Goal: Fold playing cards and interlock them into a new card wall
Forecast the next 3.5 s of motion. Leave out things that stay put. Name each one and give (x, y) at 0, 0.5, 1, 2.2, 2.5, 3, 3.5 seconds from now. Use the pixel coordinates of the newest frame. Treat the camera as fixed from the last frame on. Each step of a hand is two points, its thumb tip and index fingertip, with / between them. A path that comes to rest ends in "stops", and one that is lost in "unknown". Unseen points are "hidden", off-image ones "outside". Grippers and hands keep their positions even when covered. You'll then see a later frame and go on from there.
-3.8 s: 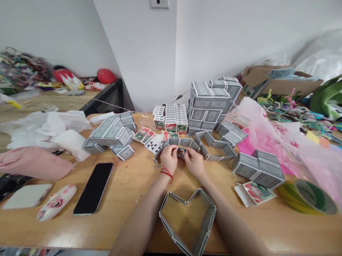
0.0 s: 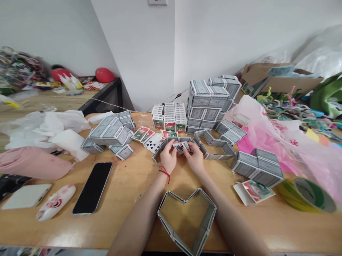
left hand: (176, 148)/(175, 140) (177, 149)/(176, 141) (174, 146)/(173, 147) (179, 150)/(176, 146) (178, 150)/(176, 145) (178, 152)/(178, 142) (179, 151)/(180, 143)

